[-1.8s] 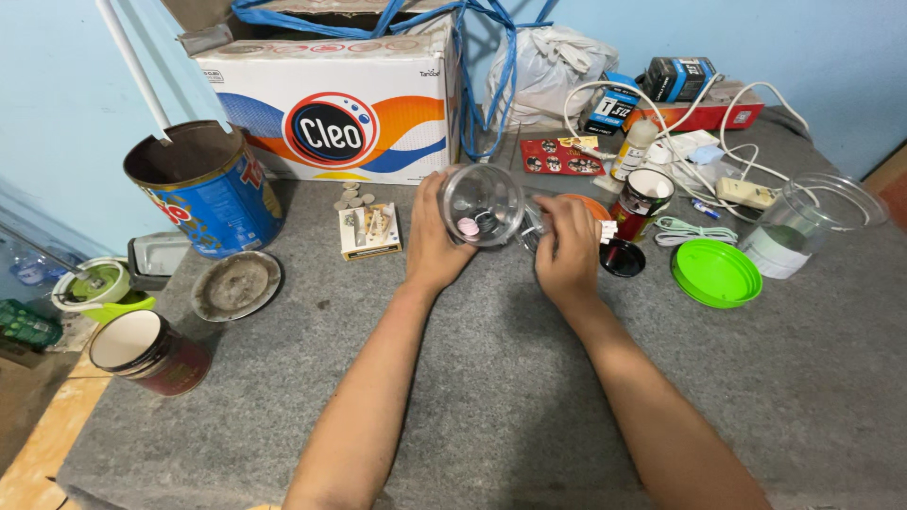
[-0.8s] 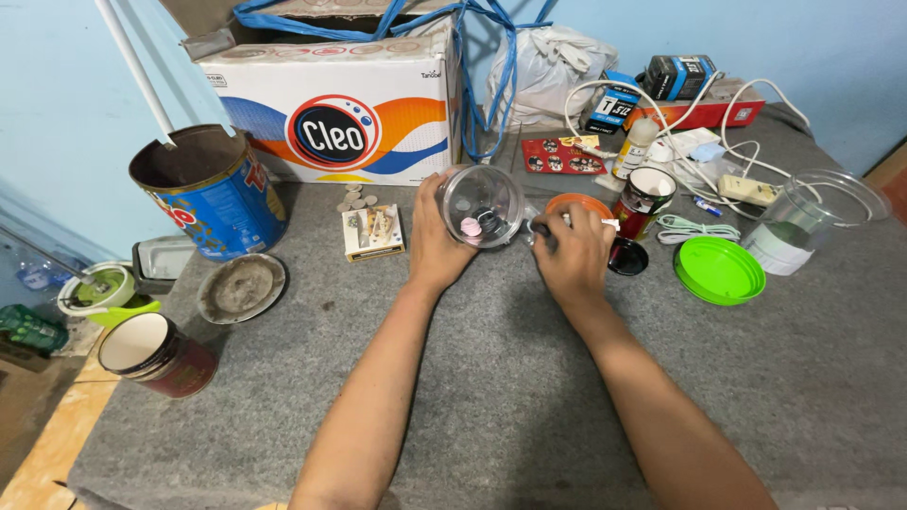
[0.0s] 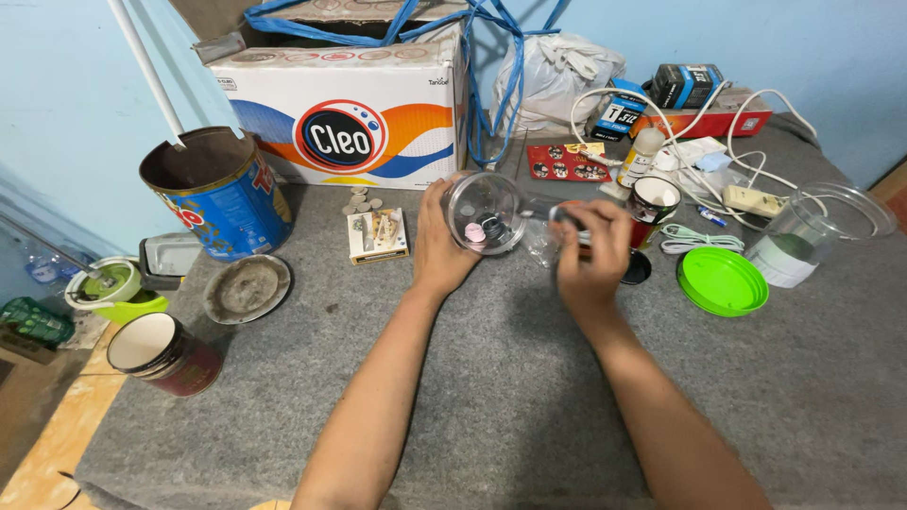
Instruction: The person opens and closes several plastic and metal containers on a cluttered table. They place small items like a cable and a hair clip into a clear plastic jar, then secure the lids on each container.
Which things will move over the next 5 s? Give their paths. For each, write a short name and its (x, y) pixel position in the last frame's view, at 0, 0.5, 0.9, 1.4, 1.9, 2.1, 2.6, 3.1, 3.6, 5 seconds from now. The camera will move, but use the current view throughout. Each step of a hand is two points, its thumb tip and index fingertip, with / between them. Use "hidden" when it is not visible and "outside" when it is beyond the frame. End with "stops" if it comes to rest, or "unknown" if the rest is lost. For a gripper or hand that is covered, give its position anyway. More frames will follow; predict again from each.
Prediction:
small black coiled cable: (564, 217) (500, 228) (496, 224) (487, 219) (488, 220) (488, 219) hidden hidden hidden hidden
small light blue coiled cable: hidden hidden hidden (530, 225) (530, 230) (538, 229) (489, 227) (484, 235) (481, 237) (472, 231)
left hand: (487, 240)/(444, 180) (486, 241)/(453, 182) (485, 243)/(456, 183) (489, 236)/(444, 180) (488, 233)/(445, 179) (489, 234)/(448, 180) (488, 239)/(453, 178) stops
right hand: (566, 222)/(572, 210) (510, 243)/(507, 229) (528, 243)/(512, 222) (505, 257)/(523, 247) (514, 250)/(527, 236) (541, 227)/(550, 223) (502, 245)/(504, 235) (489, 248)/(496, 232) (499, 246)/(487, 226) (557, 234)/(563, 231)

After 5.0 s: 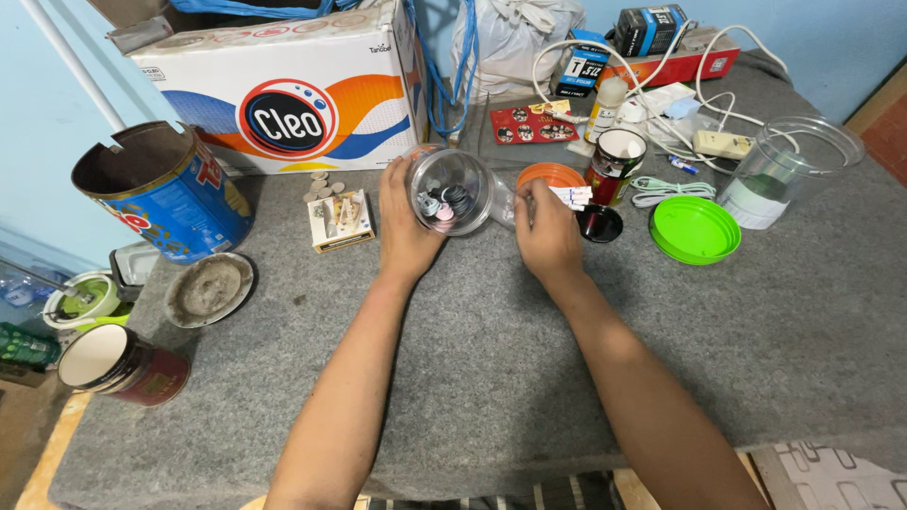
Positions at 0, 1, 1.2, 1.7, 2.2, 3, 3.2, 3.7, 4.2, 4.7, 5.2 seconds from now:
clear plastic packet: (503, 201) (476, 155) (454, 190) (452, 192) (450, 192) (456, 189) (455, 189) (455, 187) (445, 182) hidden hidden
narrow clear plastic packet: hidden hidden hidden hidden hidden (504, 199) (504, 199) (505, 208) (511, 191) (462, 188) (435, 199)
right hand: (518, 199)/(525, 196) (522, 184)/(524, 172) (497, 201)/(494, 191) (454, 217)/(448, 194) (464, 212)/(467, 206) (520, 215)/(524, 208) (516, 214)/(523, 207) (498, 225)/(518, 212) (530, 193)/(533, 189) (499, 197)/(500, 187) (463, 230)/(444, 206)

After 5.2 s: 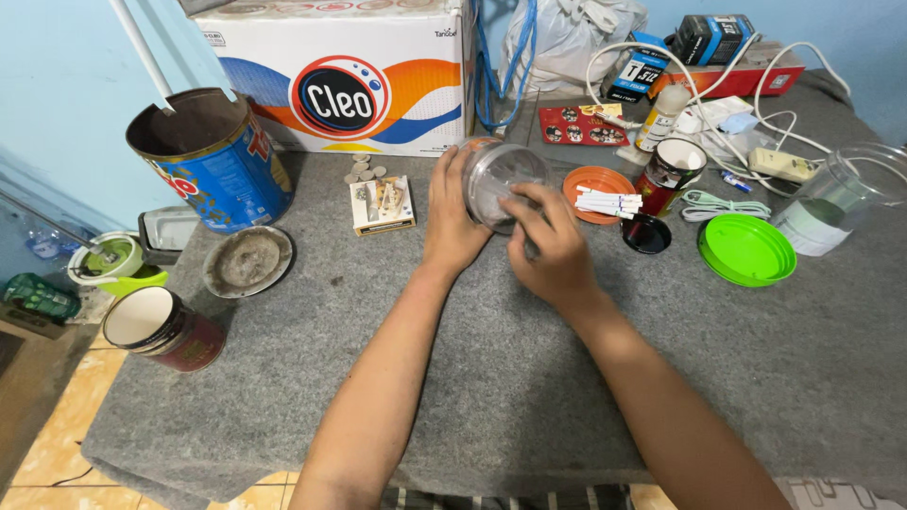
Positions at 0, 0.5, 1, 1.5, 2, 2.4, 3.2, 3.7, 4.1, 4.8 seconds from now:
clear plastic jar with orange label: (503, 183) (503, 183) (502, 186) (523, 180) (533, 182) (525, 167) (494, 161) stops
narrow clear plastic packet: (497, 194) (499, 191) (499, 190) (522, 175) hidden hidden hidden hidden hidden hidden
small red and black tin can: (669, 174) (669, 174) (669, 174) (669, 174) (669, 174) (669, 174) (670, 177) (699, 166) (646, 177) (591, 173)
left hand: (503, 212)/(464, 146) (499, 211)/(466, 145) (505, 216)/(464, 148) (537, 230)/(476, 157) (535, 225)/(490, 165) (513, 208)/(475, 172) (616, 222)/(621, 196) (607, 216)/(608, 183) (614, 225)/(596, 155) (591, 204)/(564, 149)
right hand: (521, 229)/(507, 202) (500, 238)/(497, 210) (514, 237)/(515, 214) (530, 244)/(571, 175) (530, 235)/(581, 173) (562, 222)/(585, 182) (647, 196)/(721, 150) (671, 183)/(745, 138) (626, 205)/(704, 143) (647, 212)/(654, 179)

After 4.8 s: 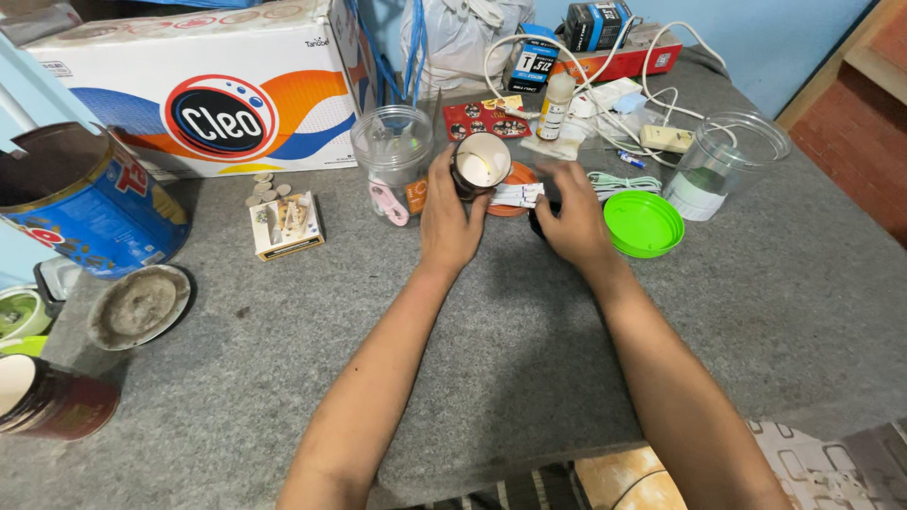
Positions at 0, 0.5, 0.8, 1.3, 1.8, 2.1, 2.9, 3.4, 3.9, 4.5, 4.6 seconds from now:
small red and black tin can: (479, 167) (461, 182) (460, 192) (470, 189) stops
white cigarette: hidden hidden hidden hidden hidden hidden hidden (518, 196) (485, 190) hidden hidden
left hand: (487, 197)/(448, 146) (480, 207)/(440, 163) (481, 212)/(440, 169) (474, 216)/(442, 167) (472, 218)/(447, 168) (465, 219)/(450, 167) (466, 218)/(450, 169) (470, 221)/(450, 169) stops
right hand: (541, 198)/(540, 165) (527, 214)/(535, 200) (531, 214)/(536, 200) (526, 202)/(536, 195) (518, 206)/(519, 187) (535, 205)/(538, 184) (533, 203)/(536, 193) (539, 197)/(539, 191) (516, 201)/(512, 188) (542, 193)/(545, 176) (536, 205)/(541, 189)

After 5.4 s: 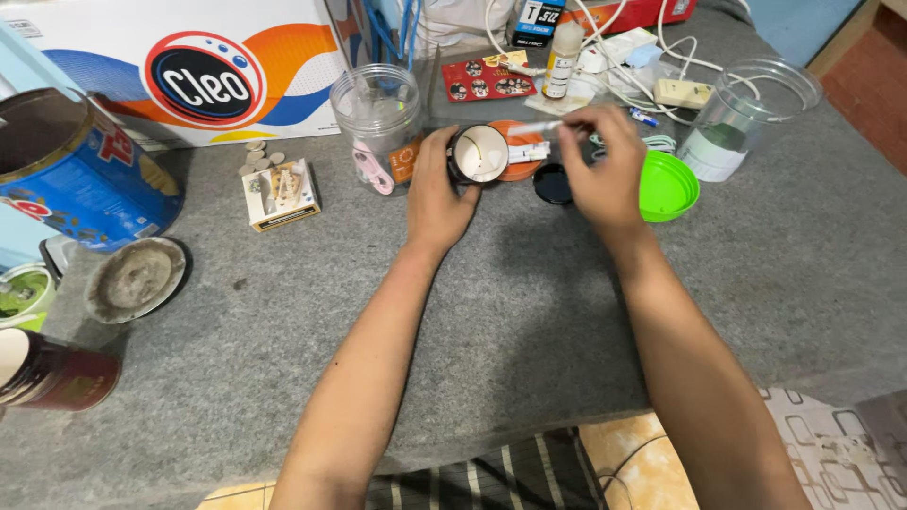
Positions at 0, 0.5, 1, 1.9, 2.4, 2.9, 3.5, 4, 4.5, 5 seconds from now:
white cigarette: (534, 127) (478, 168) hidden hidden hidden hidden hidden hidden hidden hidden
white cigarette: hidden hidden hidden (527, 118) (486, 152) hidden hidden hidden hidden hidden
white cigarette: hidden hidden hidden hidden hidden hidden hidden (523, 159) (500, 162) hidden
right hand: (564, 130)/(571, 124) (494, 185)/(488, 169) (544, 162)/(547, 145) (564, 134)/(571, 128) (507, 177)/(510, 159) (515, 164)/(515, 137) (544, 165)/(550, 147) (541, 160)/(546, 151) (523, 164)/(531, 155) (545, 153)/(548, 129)

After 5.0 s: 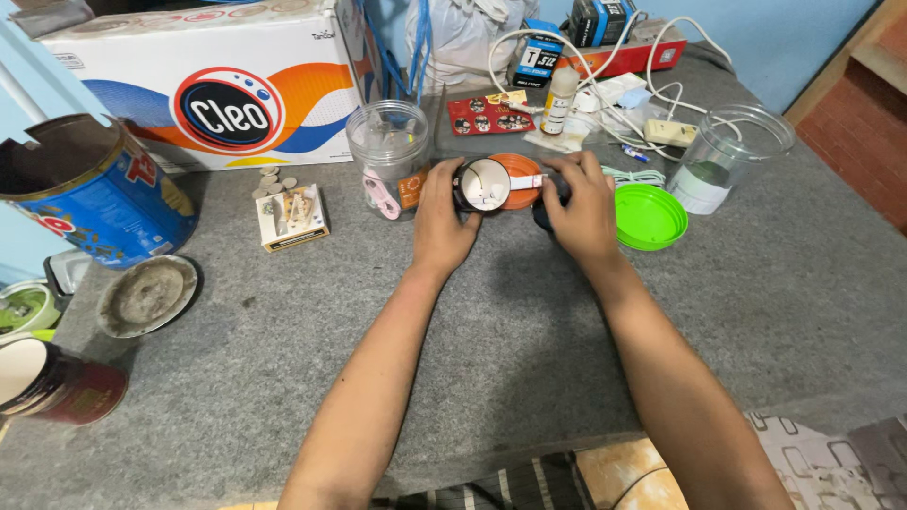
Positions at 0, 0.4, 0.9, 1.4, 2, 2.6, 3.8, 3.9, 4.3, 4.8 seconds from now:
white cigarette: hidden (528, 184) (529, 151) (486, 186) hidden hidden hidden hidden hidden hidden
white cigarette: hidden hidden hidden hidden hidden hidden (528, 180) (528, 180) (527, 183) (531, 148)
right hand: (545, 184)/(547, 162) (548, 193)/(550, 185) (559, 164)/(563, 157) (511, 209)/(499, 193) (544, 191)/(542, 176) (542, 190)/(544, 186) (555, 176)/(552, 156) (553, 184)/(554, 161) (543, 190)/(547, 181) (555, 165)/(561, 147)

